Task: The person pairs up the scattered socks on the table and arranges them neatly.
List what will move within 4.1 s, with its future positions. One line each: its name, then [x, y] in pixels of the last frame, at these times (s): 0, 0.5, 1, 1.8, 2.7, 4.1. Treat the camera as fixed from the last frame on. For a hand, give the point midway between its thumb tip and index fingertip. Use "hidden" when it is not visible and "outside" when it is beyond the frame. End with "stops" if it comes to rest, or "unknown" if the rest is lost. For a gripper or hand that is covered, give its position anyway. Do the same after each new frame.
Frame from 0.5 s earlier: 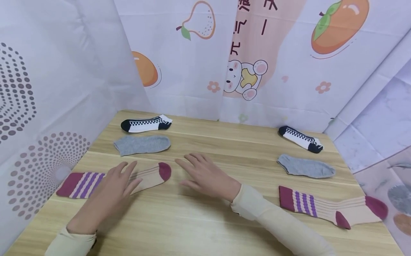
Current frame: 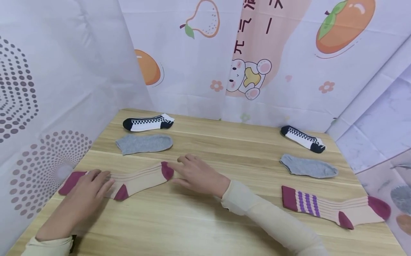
beige sock with purple stripes: [123, 184] [117, 184] [122, 184] [135, 180] [177, 177] [218, 174]
left hand: [107, 178] [84, 177] [73, 184] [75, 184] [114, 178] [160, 172]
right hand: [167, 175] [164, 179] [166, 177] [179, 172] [215, 170] [256, 165]

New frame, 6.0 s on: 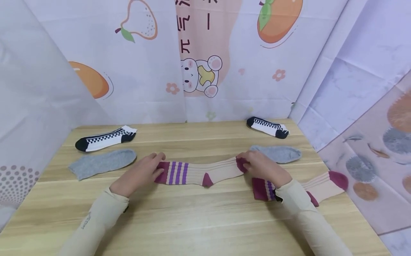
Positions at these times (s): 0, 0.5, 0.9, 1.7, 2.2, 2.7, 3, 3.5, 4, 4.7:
beige sock with purple stripes: [316, 188] [316, 188] [316, 188] [316, 188] [316, 188] [313, 187] [318, 186] [314, 190] [312, 185] [304, 180]
left hand: [161, 167] [174, 171] [187, 172] [221, 177] [239, 177] [253, 180] [259, 183] [259, 186] [253, 184] [240, 179]
right hand: [240, 162] [247, 157] [266, 161] [300, 172] [320, 175] [334, 175] [334, 173] [335, 185] [341, 186] [339, 185]

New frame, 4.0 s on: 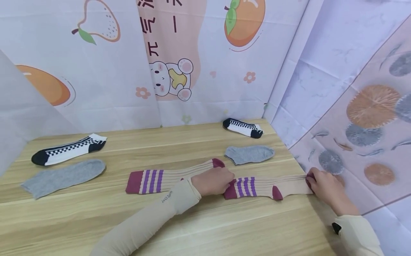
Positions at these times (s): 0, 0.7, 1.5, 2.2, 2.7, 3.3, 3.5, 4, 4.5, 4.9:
beige sock with purple stripes: [271, 186] [261, 182] [237, 185] [213, 188] [186, 187] [167, 183] [163, 183] [158, 181] [168, 182] [167, 183]
left hand: [229, 186] [216, 182] [192, 182] [165, 184] [143, 186] [122, 187] [117, 186] [117, 184] [127, 181] [131, 183]
right hand: [310, 180] [308, 179] [289, 174] [266, 170] [246, 167] [229, 166] [225, 165] [217, 163] [217, 163] [217, 160]

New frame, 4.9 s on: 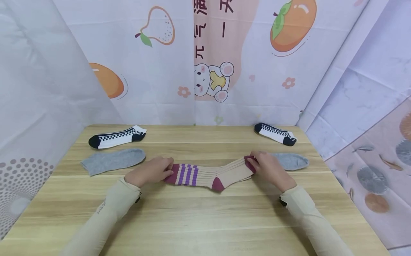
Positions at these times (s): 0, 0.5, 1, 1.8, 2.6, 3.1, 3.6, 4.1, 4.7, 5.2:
beige sock with purple stripes: [212, 176] [212, 176] [211, 175] [210, 174] [207, 160] [205, 151] [204, 141] [203, 133] stops
left hand: [168, 173] [174, 171] [196, 195] [196, 191] [195, 173] [193, 161] [192, 150] [191, 140] [191, 140] [193, 150]
right hand: [249, 162] [247, 161] [220, 188] [220, 186] [216, 171] [215, 161] [212, 149] [211, 139] [214, 139] [226, 154]

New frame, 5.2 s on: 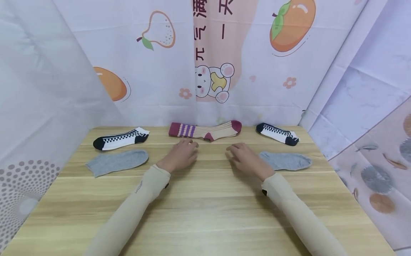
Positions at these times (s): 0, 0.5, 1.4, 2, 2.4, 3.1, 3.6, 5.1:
gray ankle sock: [118, 161] [118, 161] [118, 161] [115, 162] [117, 163] [136, 164] [151, 167] [208, 199]
left hand: [195, 151] [173, 162] [114, 157] [89, 165] [87, 170] [104, 171] [119, 173] [177, 199]
right hand: [228, 154] [199, 158] [145, 151] [142, 154] [146, 158] [171, 157] [188, 161] [241, 196]

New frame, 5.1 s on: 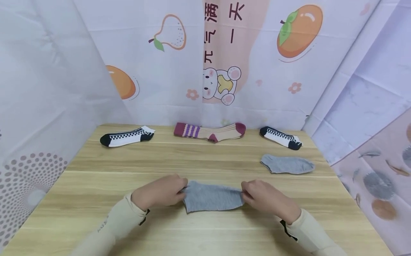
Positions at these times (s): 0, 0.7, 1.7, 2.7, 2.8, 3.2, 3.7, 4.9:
gray ankle sock: [213, 197] [216, 208] [223, 208] stops
gray ankle sock: [287, 165] [287, 165] [287, 165] [287, 165] [285, 164] [285, 168] [284, 169] [271, 165]
left hand: [182, 196] [184, 204] [218, 178] [258, 158] [260, 157] [267, 159] [262, 159] [243, 156]
right hand: [245, 196] [248, 208] [271, 173] [298, 157] [300, 157] [302, 165] [305, 170] [295, 164]

